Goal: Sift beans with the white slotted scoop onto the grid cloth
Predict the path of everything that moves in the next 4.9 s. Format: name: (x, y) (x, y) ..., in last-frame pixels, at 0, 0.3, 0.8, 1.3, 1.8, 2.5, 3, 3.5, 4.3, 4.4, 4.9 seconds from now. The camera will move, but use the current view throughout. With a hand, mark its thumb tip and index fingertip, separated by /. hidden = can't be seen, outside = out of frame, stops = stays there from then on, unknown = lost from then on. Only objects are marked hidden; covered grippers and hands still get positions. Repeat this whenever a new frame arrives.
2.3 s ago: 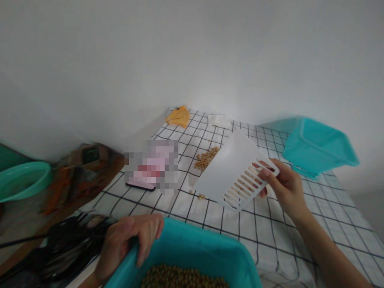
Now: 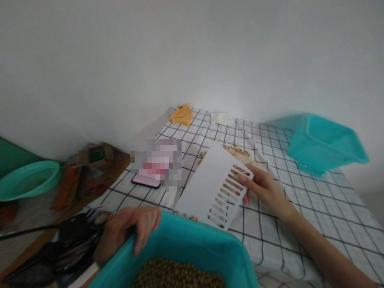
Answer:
white slotted plastic scoop: (215, 186) (214, 187) (222, 183) (244, 161) (258, 153) (247, 154) (241, 159) (244, 147) (237, 150) (236, 152) (236, 154)
left hand: (136, 204)/(134, 257) (135, 205)/(136, 261) (135, 205)/(139, 260) (136, 204)/(139, 260) (136, 203)/(139, 260) (137, 205)/(139, 261) (137, 204)/(141, 260) (137, 206)/(136, 262) (138, 204)/(139, 262) (138, 206)/(139, 263) (138, 205)/(141, 261)
right hand: (237, 176)/(234, 179) (238, 178)/(236, 184) (246, 171)/(245, 179) (264, 157)/(265, 163) (280, 151)/(279, 157) (266, 154)/(264, 158) (262, 156)/(260, 162) (263, 156)/(263, 156) (256, 158)/(253, 148) stops

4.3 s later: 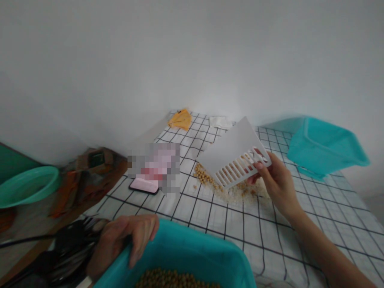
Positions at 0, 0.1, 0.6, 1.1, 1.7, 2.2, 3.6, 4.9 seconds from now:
white slotted plastic scoop: (235, 154) (235, 156) (235, 158) (232, 160) (233, 163) (229, 166) (226, 170) (225, 175)
right hand: (255, 163)/(252, 152) (253, 163)/(251, 150) (254, 164)/(251, 150) (255, 169)/(249, 156) (256, 167)/(250, 156) (253, 169)/(246, 159) (251, 174)/(243, 162) (250, 177)/(243, 169)

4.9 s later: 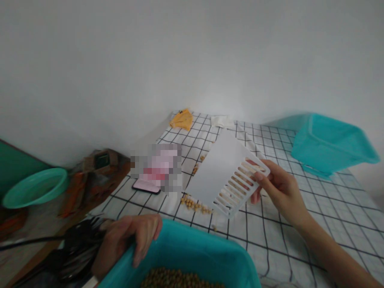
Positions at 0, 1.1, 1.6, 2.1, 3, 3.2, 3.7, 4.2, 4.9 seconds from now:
white slotted plastic scoop: (227, 174) (221, 184) (224, 183) (226, 188) (233, 178) (229, 180) (215, 187) (213, 192) (212, 190)
teal plastic tub of beans: (183, 268) (183, 268) hidden hidden (182, 273) (181, 272) (162, 269) (161, 269) (159, 271)
right hand: (252, 175)/(245, 167) (248, 180)/(238, 172) (251, 176)/(242, 171) (252, 177)/(244, 175) (257, 171)/(249, 167) (254, 172)/(247, 169) (240, 178)/(234, 177) (240, 183)/(234, 186) (239, 185)/(232, 182)

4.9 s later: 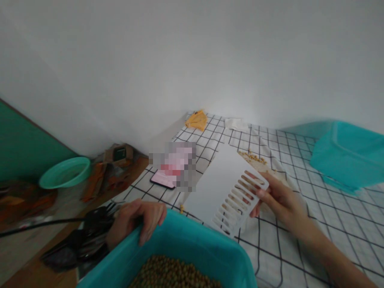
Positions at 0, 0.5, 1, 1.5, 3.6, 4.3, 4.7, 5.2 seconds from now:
white slotted plastic scoop: (226, 190) (227, 189) (225, 189) (215, 185) (243, 178) (244, 181) (243, 184) (253, 176)
teal plastic tub of beans: (174, 261) (173, 261) (148, 259) (150, 255) (198, 263) (198, 264) (199, 264) (213, 274)
left hand: (145, 193)/(138, 241) (146, 193)/(137, 241) (134, 185)/(119, 228) (133, 185)/(121, 227) (170, 197)/(154, 248) unknown
right hand: (255, 189)/(247, 185) (254, 188)/(249, 189) (254, 187)/(246, 185) (239, 178)/(237, 183) (271, 173)/(263, 172) (271, 176)/(266, 181) (272, 178)/(263, 180) (284, 170)/(278, 171)

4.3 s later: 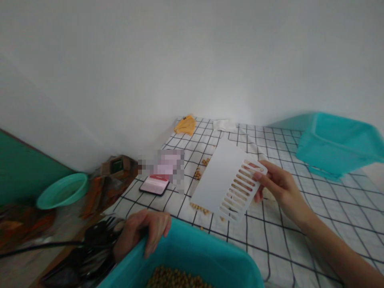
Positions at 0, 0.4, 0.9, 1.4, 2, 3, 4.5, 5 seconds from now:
white slotted plastic scoop: (228, 181) (227, 184) (237, 175) (232, 198) (237, 201) (240, 189) (238, 204) (246, 197)
teal plastic tub of beans: (185, 267) (185, 268) (198, 275) (206, 278) (207, 280) (203, 282) stops
right hand: (251, 173)/(249, 178) (252, 175)/(246, 178) (264, 166)/(260, 167) (253, 182)/(253, 186) (260, 193)/(259, 193) (266, 187)/(265, 188) (257, 186)/(254, 190) (269, 179)/(267, 186)

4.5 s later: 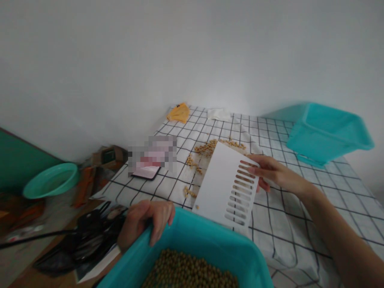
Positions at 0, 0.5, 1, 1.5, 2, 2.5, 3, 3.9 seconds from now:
white slotted plastic scoop: (227, 188) (235, 181) (231, 189) (231, 192) (231, 194) (241, 184) (232, 175) (228, 174)
teal plastic tub of beans: (190, 258) (188, 256) (183, 256) (183, 256) (184, 256) (183, 255) (172, 249) (171, 249)
left hand: (152, 197)/(149, 247) (152, 198)/(148, 246) (149, 195)/(144, 246) (148, 196)/(145, 247) (148, 195)/(145, 247) (147, 196)/(144, 246) (134, 190)/(132, 239) (136, 190)/(131, 239)
right hand: (245, 171)/(243, 175) (257, 164)/(255, 171) (251, 175)/(245, 177) (252, 177)/(248, 179) (249, 178)/(246, 180) (265, 170)/(265, 176) (253, 167)/(253, 173) (247, 167)/(250, 172)

